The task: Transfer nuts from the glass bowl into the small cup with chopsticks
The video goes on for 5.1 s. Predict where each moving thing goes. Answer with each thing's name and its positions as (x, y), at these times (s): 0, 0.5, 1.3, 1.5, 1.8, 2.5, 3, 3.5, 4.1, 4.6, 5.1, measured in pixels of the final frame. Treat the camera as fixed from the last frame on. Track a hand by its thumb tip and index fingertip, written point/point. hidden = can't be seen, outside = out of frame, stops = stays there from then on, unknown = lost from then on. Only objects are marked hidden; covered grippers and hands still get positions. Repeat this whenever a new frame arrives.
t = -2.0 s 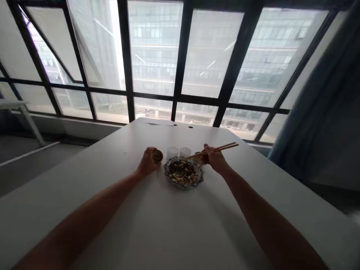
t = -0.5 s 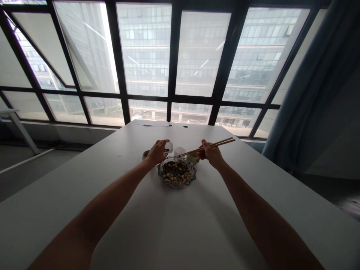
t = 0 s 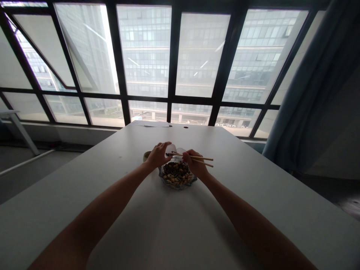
pair of wooden chopsticks: (192, 158) (193, 157) (194, 155) (192, 157) (191, 158) (191, 159) (192, 159) (202, 150) (194, 157) stops
left hand: (171, 156)/(172, 144) (171, 155)/(170, 144) (166, 156)/(163, 149) (166, 156)/(163, 148) (167, 156)/(163, 148) (167, 156)/(163, 148) (167, 156)/(163, 148) (166, 155)/(166, 144) (169, 155)/(167, 145) (166, 156)/(162, 148) (167, 156)/(162, 148)
right hand: (183, 152)/(184, 158) (184, 151)/(185, 157) (187, 148)/(190, 159) (182, 154)/(186, 161) (181, 157)/(185, 163) (181, 156)/(186, 163) (181, 157)/(186, 163) (197, 140)/(195, 149) (186, 151)/(186, 156) (182, 156)/(189, 163) (183, 154)/(188, 162)

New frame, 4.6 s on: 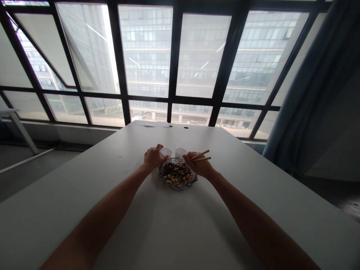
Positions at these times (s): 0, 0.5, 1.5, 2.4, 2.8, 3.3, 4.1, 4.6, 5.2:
pair of wooden chopsticks: (192, 160) (194, 159) (199, 162) (197, 160) (197, 158) (200, 158) (197, 157) (193, 160) (194, 159)
left hand: (167, 156)/(163, 148) (167, 156)/(163, 149) (166, 155)/(165, 146) (169, 156)/(165, 151) (169, 155)/(166, 155) (169, 153)/(167, 151) (161, 166)/(160, 168) (160, 165)/(159, 166) (154, 162)/(148, 151)

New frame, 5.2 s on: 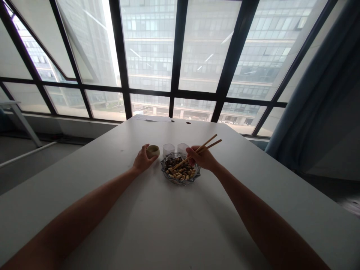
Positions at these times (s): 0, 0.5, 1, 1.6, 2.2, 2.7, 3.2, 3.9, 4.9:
pair of wooden chopsticks: (197, 153) (196, 153) (196, 153) (194, 154) (193, 156) (201, 148) (212, 144) (229, 143) (217, 144)
small clear plastic cup: (182, 149) (182, 149) (182, 149) (182, 149) (182, 149) (182, 149) (182, 149) (187, 143) (184, 148)
left hand: (156, 156)/(149, 145) (157, 156)/(150, 146) (157, 156)/(151, 146) (157, 156)/(151, 146) (157, 156)/(151, 146) (157, 159)/(152, 145) (158, 155)/(149, 143) (185, 149)/(188, 135) (187, 151)/(184, 140)
right hand: (185, 148)/(188, 158) (182, 151)/(187, 159) (183, 148)/(187, 157) (182, 150)/(186, 159) (180, 153)/(186, 163) (198, 135)/(197, 147) (205, 134)/(203, 145) (227, 131)/(220, 141) (210, 133)/(205, 147)

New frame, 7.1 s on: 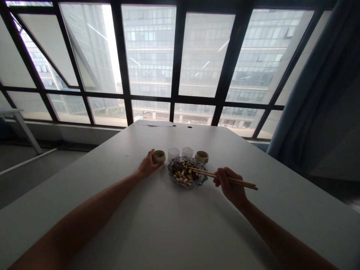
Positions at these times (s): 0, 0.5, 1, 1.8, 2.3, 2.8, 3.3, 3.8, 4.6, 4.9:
pair of wooden chopsticks: (222, 178) (222, 173) (213, 165) (211, 153) (204, 164) (203, 163) (208, 159) (216, 156) (240, 152) (237, 156)
left hand: (162, 162)/(154, 150) (161, 165)/(157, 152) (161, 165)/(158, 151) (162, 163)/(157, 150) (163, 162)/(156, 151) (163, 162)/(157, 151) (163, 162)/(157, 151) (164, 155)/(157, 146) (203, 157)/(202, 147) (205, 164)/(204, 150)
right hand: (217, 169)/(216, 178) (224, 162)/(218, 170) (212, 154)/(207, 162) (204, 143)/(202, 156) (196, 157)/(201, 167) (195, 158)/(201, 167) (202, 150)/(204, 160) (212, 147)/(213, 156) (237, 140)/(236, 152) (236, 143)/(235, 154)

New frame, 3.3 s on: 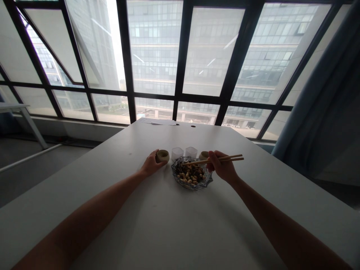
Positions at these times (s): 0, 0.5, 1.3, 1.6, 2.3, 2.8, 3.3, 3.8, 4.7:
pair of wooden chopsticks: (214, 160) (222, 158) (248, 155) (245, 158) (252, 150) (253, 153) (234, 156) (223, 160) (239, 152)
small round green ceramic cup: (204, 156) (204, 156) (204, 156) (207, 158) (211, 151) (209, 156) (205, 156) stops
left hand: (166, 161)/(160, 150) (168, 154)/(161, 145) (208, 158)/(207, 147) (209, 165)/(209, 150) (209, 159)/(213, 140) (210, 164)/(209, 146) (208, 157)/(206, 146) (178, 159)/(180, 158) (178, 165)/(173, 168)
right hand: (209, 151)/(209, 161) (219, 148)/(219, 157) (245, 142)/(244, 154) (244, 144)/(242, 156) (253, 140)/(247, 150) (252, 138)/(245, 152) (220, 151)/(223, 160) (215, 155)/(219, 164) (236, 141)/(234, 152)

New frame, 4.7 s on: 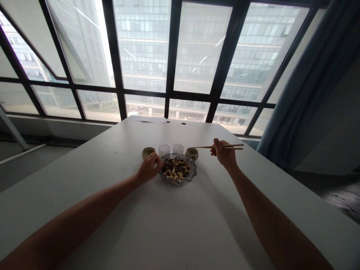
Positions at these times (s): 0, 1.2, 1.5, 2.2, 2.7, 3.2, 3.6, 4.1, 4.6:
pair of wooden chopsticks: (218, 147) (198, 154) (191, 162) (193, 159) (196, 159) (197, 156) (198, 155) (206, 152) hidden
left hand: (162, 162)/(157, 164) (163, 162)/(155, 168) (161, 162)/(154, 167) (160, 161)/(153, 167) (161, 161)/(154, 167) (161, 160)/(154, 167) (157, 156)/(153, 160) (153, 158)/(145, 147) (154, 159)/(148, 148)
right hand: (215, 137)/(215, 147) (194, 146)/(192, 156) (181, 157)/(188, 166) (187, 152)/(190, 161) (187, 151)/(190, 163) (191, 146)/(192, 158) (191, 145)/(192, 157) (207, 139)/(205, 152) unknown

